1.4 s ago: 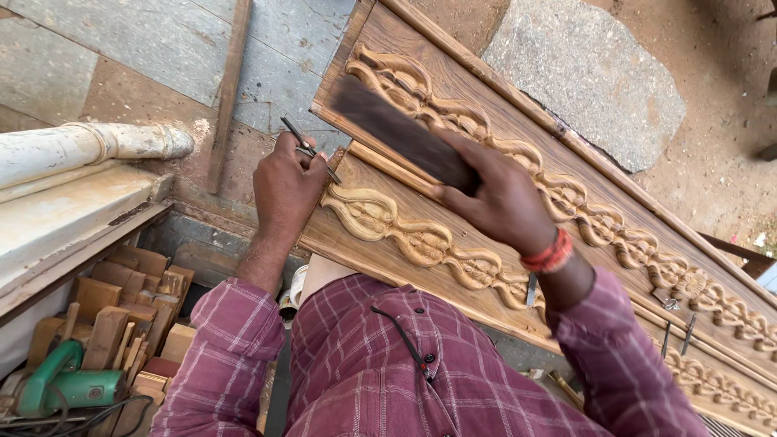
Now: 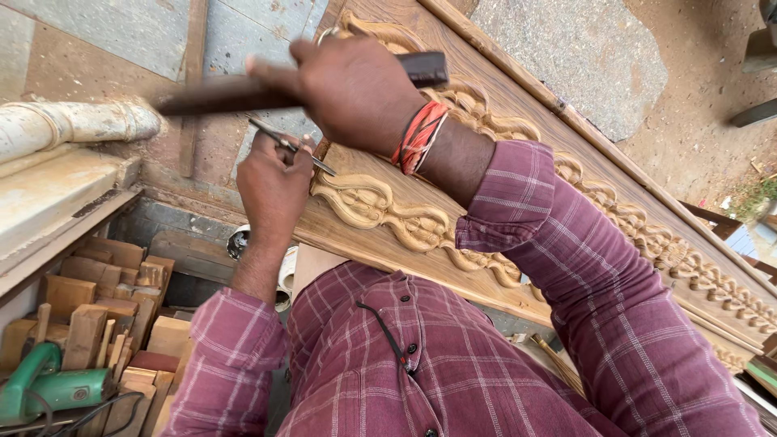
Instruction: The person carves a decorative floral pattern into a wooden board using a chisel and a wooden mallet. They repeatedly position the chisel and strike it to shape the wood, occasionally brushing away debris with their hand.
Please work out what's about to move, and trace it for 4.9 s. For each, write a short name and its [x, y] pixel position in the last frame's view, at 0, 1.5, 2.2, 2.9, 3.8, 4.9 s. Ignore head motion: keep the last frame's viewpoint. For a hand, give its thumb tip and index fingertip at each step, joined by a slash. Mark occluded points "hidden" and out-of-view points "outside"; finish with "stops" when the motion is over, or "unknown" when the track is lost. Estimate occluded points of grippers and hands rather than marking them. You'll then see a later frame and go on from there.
dark wooden mallet: [297, 87] [499, 251] [488, 212] [486, 187] [477, 174] [453, 174]
thin metal chisel: [293, 147] [411, 156] [411, 157] [406, 158] [398, 156] [390, 158]
left hand: [307, 148]/[292, 146] [410, 161]/[406, 166] [408, 159]/[411, 165] [405, 161]/[406, 162] [396, 159]/[399, 157] [388, 162]/[392, 159]
right hand: [303, 94]/[253, 60] [476, 274]/[486, 258] [448, 233]/[497, 208] [446, 222]/[495, 187] [444, 210]/[493, 172] [440, 217]/[476, 172]

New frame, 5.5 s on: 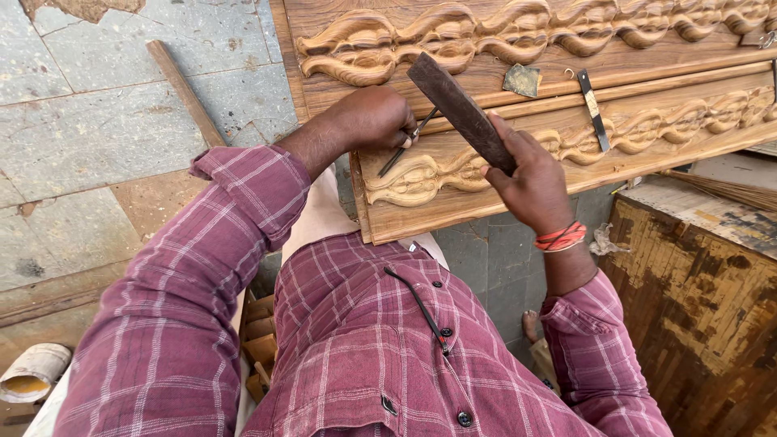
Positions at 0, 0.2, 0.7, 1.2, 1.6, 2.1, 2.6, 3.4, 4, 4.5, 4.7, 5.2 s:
dark wooden mallet: [471, 121] [499, 109] [499, 155] [511, 192] [550, 239] [561, 271] [584, 189] [494, 36] [500, 32] [510, 40] [519, 41] [524, 25]
thin metal chisel: [409, 141] [412, 142] [421, 154] [427, 164] [398, 117] [374, 170] [392, 141] [403, 138] [403, 135] [404, 137] [408, 137] [410, 132]
left hand: [408, 141]/[412, 137] [409, 145]/[413, 140] [401, 151]/[406, 157] [416, 161]/[416, 161] [394, 129]/[396, 122] [377, 164]/[372, 157] [395, 138]/[389, 140] [405, 141]/[394, 138] [403, 141]/[394, 139] [402, 140]/[395, 141] [406, 139]/[397, 140] [409, 136]/[400, 134]
right hand: [483, 170]/[495, 111] [483, 169]/[504, 111] [475, 200]/[502, 155] [474, 228]/[503, 192] [499, 250]/[529, 220] [515, 269]/[538, 240] [541, 217]/[561, 181] [442, 80]/[400, 46] [437, 80]/[398, 58] [441, 83]/[405, 60] [444, 82]/[411, 58] [455, 69]/[421, 35]

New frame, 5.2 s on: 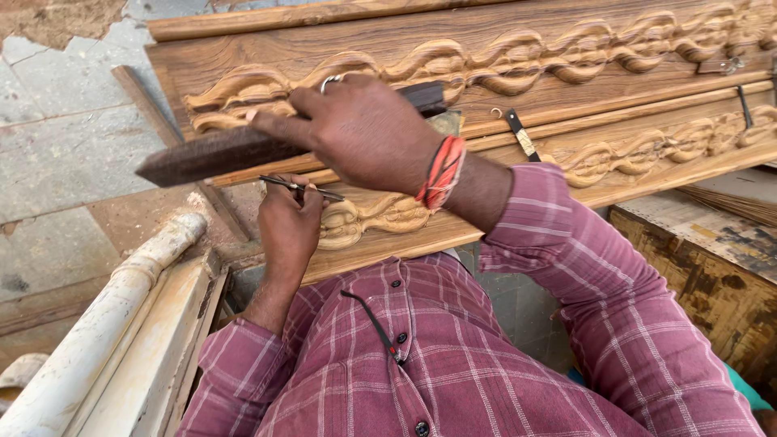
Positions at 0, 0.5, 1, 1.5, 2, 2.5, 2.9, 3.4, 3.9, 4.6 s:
dark wooden mallet: [291, 136] [341, 135] [376, 136] [457, 149] [479, 195] [505, 239] [505, 239] [505, 239] [481, 210] [453, 225]
thin metal chisel: [301, 188] [323, 180] [341, 180] [280, 178] [314, 137] [360, 164] [384, 183] [430, 199] stops
flat chisel with yellowish band: [523, 138] [523, 138] [523, 138] [523, 138] [523, 138] [523, 138] [514, 130] [468, 209] [293, 180] [304, 195]
left hand: [312, 187]/[303, 184] [328, 181]/[317, 175] [342, 183]/[332, 176] [294, 183]/[283, 165] [311, 162]/[305, 134] [343, 179]/[345, 154] [383, 191]/[383, 177] [454, 253]/[456, 225] [327, 208]/[324, 206] [323, 209]/[323, 199]
right hand: [308, 142]/[257, 113] [333, 141]/[289, 114] [380, 146]/[340, 109] [451, 191]/[464, 146] [466, 220]/[484, 200] [532, 190]/[537, 185] [531, 165]/[538, 165] [483, 250]/[487, 243] [475, 239]/[505, 223] [428, 273]/[453, 257]

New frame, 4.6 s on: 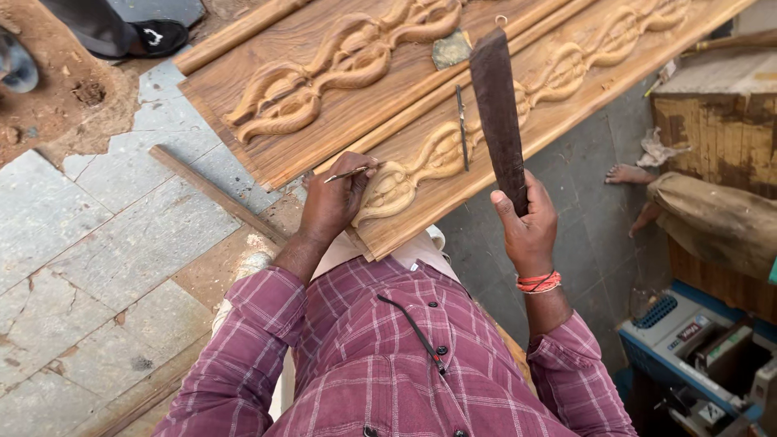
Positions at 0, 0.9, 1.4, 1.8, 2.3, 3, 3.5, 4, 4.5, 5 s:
dark wooden mallet: [503, 131] [457, 213] [490, 206] [525, 193] [560, 185] [564, 89] [549, 47] [522, 26] [500, 63] [501, 67]
flat chisel with yellowish band: [352, 171] hidden hidden hidden [279, 105] [410, 111] [435, 122] [427, 129] [422, 118] [422, 119]
left hand: [375, 171]/[371, 161] [383, 180]/[383, 173] [387, 185]/[390, 177] [386, 150]/[378, 146] [295, 102]/[297, 103] [416, 129]/[413, 111] [455, 94]/[444, 88] [430, 96]/[439, 126] [416, 87]/[430, 114] [418, 88]/[430, 118]
right hand: [494, 191]/[512, 169] [492, 246]/[512, 219] [496, 251]/[528, 219] [510, 251]/[546, 220] [528, 228]/[529, 218] [540, 149]/[542, 148] [534, 125]/[533, 124] [511, 117]/[521, 86] [509, 140]/[517, 87] [508, 138]/[516, 88]

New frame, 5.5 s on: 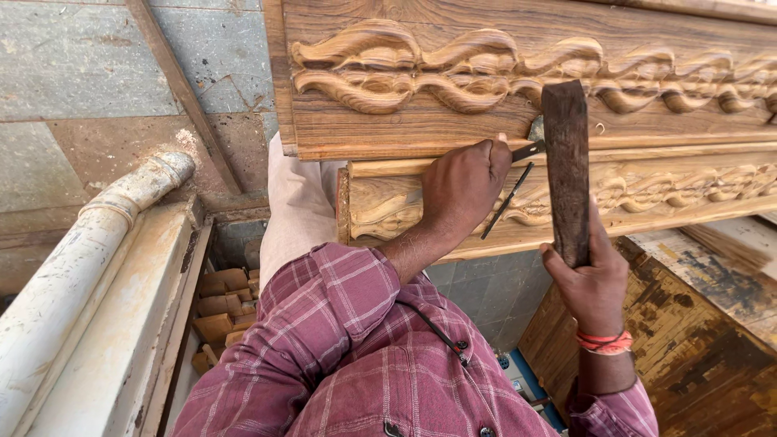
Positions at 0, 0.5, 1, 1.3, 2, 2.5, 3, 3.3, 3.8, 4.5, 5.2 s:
dark wooden mallet: [568, 182] [572, 170] [596, 177] [659, 175] [620, 169] [609, 165] [593, 169] [591, 169] [568, 166] [600, 208] [622, 221]
flat chisel with yellowish band: [483, 171] [477, 170] [467, 180] [482, 174] [477, 171] [475, 172] [476, 168] [476, 167] [465, 165] [368, 152] [369, 217]
left hand: [504, 140]/[493, 174] [500, 137]/[489, 171] [529, 145]/[515, 155] [547, 135]/[533, 146] [535, 134]/[522, 158] [525, 135]/[516, 158] [520, 127]/[511, 154] [520, 129]/[509, 158] [506, 115]/[501, 135] [348, 124]/[356, 124] [366, 207]/[359, 206]
right hand: [548, 243]/[592, 200] [552, 236]/[588, 188] [556, 239]/[589, 204] [580, 246]/[609, 222] [559, 242]/[585, 214] [554, 239]/[580, 213] [557, 238]/[594, 192] [560, 235]/[600, 186] [559, 230]/[594, 174] [555, 261]/[578, 230] [594, 276]/[632, 224]

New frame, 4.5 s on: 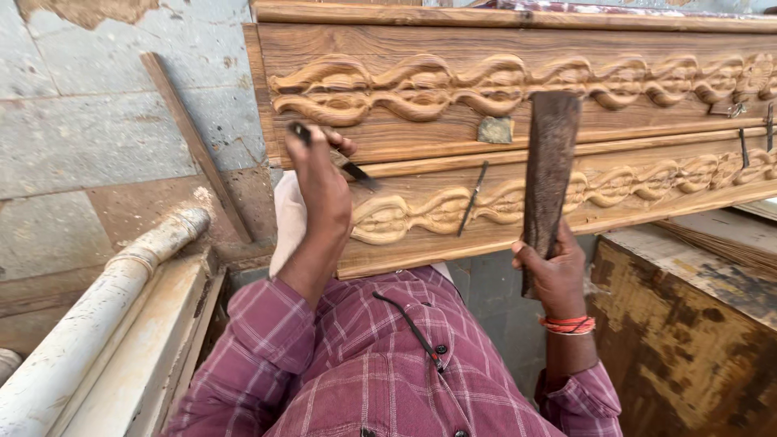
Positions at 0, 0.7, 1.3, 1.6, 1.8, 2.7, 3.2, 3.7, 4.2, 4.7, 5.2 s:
dark wooden mallet: [546, 192] [565, 199] [499, 61] [344, 57] [336, 72] [342, 66] [362, 66] [376, 60] [351, 58] [345, 74] [353, 64]
flat chisel with yellowish band: [334, 155] [342, 213] [347, 180] [342, 169] [343, 163] [349, 159] [357, 156] [363, 157] [342, 163] [344, 166] [350, 158]
left hand: [315, 133]/[321, 133] [338, 203]/[331, 203] [349, 169]/[339, 168] [347, 163]/[338, 158] [350, 160]/[340, 155] [356, 155]/[346, 152] [363, 149]/[351, 144] [369, 153]/[359, 147] [347, 157]/[340, 153] [349, 161]/[340, 155] [354, 157]/[342, 146]
right hand: [517, 245]/[533, 215] [554, 254]/[576, 202] [545, 106]/[551, 47] [385, 53]/[339, 23] [345, 71]/[311, 56] [359, 66]/[327, 51] [376, 61]/[341, 47] [392, 68]/[363, 44] [392, 62]/[345, 23] [359, 70]/[320, 56] [370, 58]/[334, 39]

